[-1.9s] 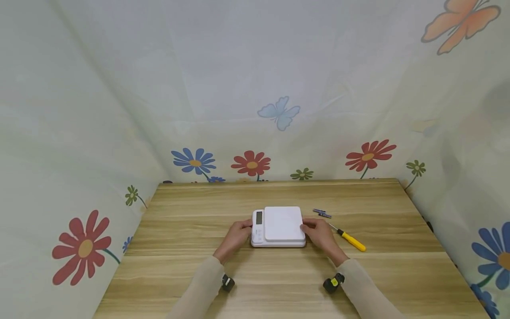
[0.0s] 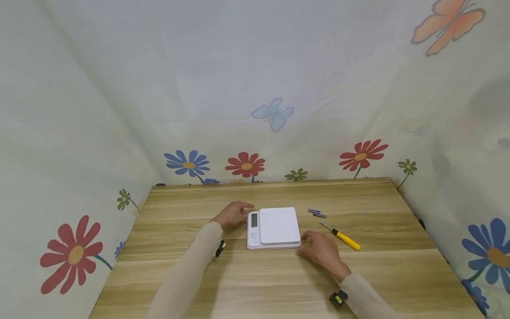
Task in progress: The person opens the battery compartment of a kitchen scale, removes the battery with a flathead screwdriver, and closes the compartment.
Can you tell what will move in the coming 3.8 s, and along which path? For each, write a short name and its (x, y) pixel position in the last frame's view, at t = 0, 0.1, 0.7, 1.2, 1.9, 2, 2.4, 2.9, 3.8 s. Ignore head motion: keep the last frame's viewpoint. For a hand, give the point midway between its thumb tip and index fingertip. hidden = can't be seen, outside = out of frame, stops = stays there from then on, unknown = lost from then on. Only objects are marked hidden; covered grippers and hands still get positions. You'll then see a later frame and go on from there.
left hand: (247, 211) (246, 212) (245, 217) (243, 223) (240, 231) (240, 232) (240, 237) (242, 241) (247, 249)
right hand: (294, 243) (293, 243) (295, 240) (296, 238) (295, 230) (295, 229) (293, 227) (291, 223) (289, 215)

